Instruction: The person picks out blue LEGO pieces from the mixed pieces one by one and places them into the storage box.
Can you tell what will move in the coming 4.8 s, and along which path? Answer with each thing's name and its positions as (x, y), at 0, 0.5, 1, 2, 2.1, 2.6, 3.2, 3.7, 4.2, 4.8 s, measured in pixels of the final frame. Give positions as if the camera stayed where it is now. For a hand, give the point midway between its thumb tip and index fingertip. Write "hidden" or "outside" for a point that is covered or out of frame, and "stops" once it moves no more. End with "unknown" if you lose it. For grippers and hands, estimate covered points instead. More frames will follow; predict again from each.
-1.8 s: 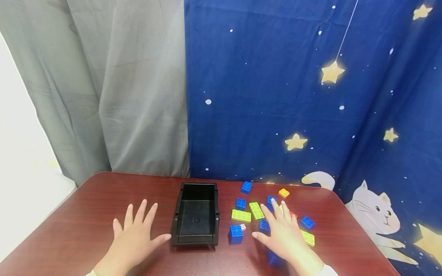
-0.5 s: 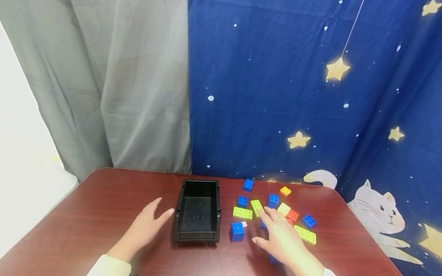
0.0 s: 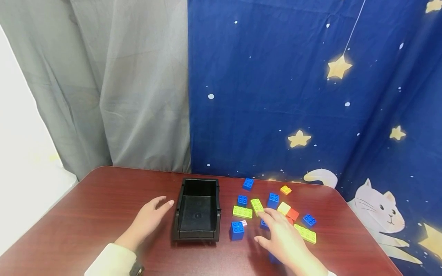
tall blue square LEGO brick: (274, 257) (274, 257) (274, 257) (274, 257) (274, 257) (274, 257) (276, 250) (276, 250) (272, 246) (264, 240)
left hand: (164, 200) (171, 197) (176, 197) stops
right hand: (252, 227) (254, 231) (257, 233) (263, 244) (263, 246) (266, 251) (269, 255) (268, 255) (265, 251) (255, 243)

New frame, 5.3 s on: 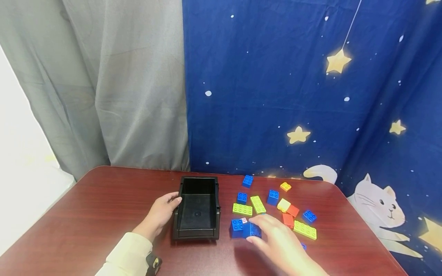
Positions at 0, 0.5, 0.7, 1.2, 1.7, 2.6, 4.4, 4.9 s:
tall blue square LEGO brick: (251, 230) (238, 225) (233, 223) (214, 221) (200, 218) (189, 218) (183, 221) (183, 221)
right hand: (242, 232) (230, 227) (225, 224) (207, 221) (193, 219) (181, 218) (176, 223) (176, 224)

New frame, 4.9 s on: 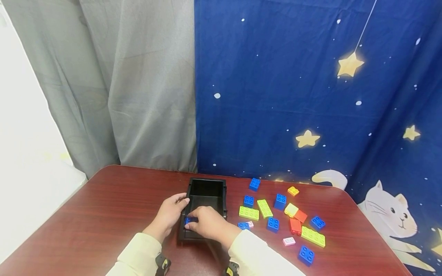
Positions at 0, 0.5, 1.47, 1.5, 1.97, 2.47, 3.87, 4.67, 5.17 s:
right hand: (182, 224) (182, 224) (187, 217) (187, 217) (195, 216) (208, 218) (232, 227) (233, 229) (233, 231)

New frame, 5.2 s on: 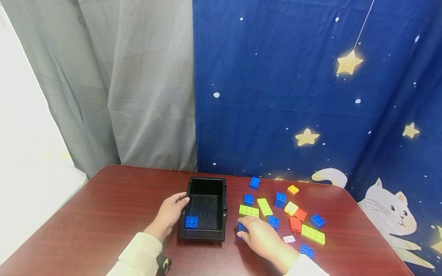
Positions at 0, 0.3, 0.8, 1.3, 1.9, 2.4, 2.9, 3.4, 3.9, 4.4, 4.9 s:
tall blue square LEGO brick: (242, 228) (243, 229) (243, 231) (243, 232) (242, 226) (241, 216) (230, 214) (217, 212) (207, 208) (202, 207) (199, 207)
right hand: (233, 230) (234, 233) (234, 235) (233, 236) (233, 228) (233, 218) (224, 216) (210, 215) (200, 209) (194, 207) (189, 207)

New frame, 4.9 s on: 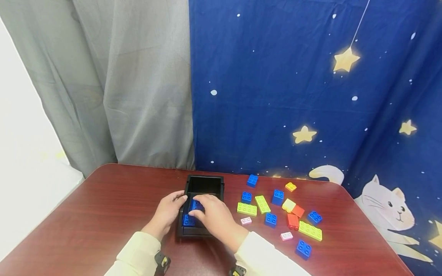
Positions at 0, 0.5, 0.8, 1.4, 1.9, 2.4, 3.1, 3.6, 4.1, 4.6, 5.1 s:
right hand: (187, 206) (186, 205) (184, 206) (182, 207) (183, 207) (182, 207) (183, 209) (183, 209) (184, 207) (188, 206) (196, 208)

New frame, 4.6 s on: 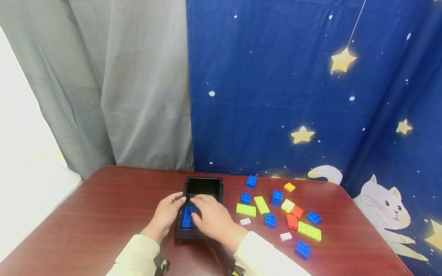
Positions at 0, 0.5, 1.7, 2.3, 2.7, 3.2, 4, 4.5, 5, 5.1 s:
right hand: (187, 207) (195, 210) (236, 213) (252, 215) (259, 218) (262, 220) (265, 220) (264, 223) stops

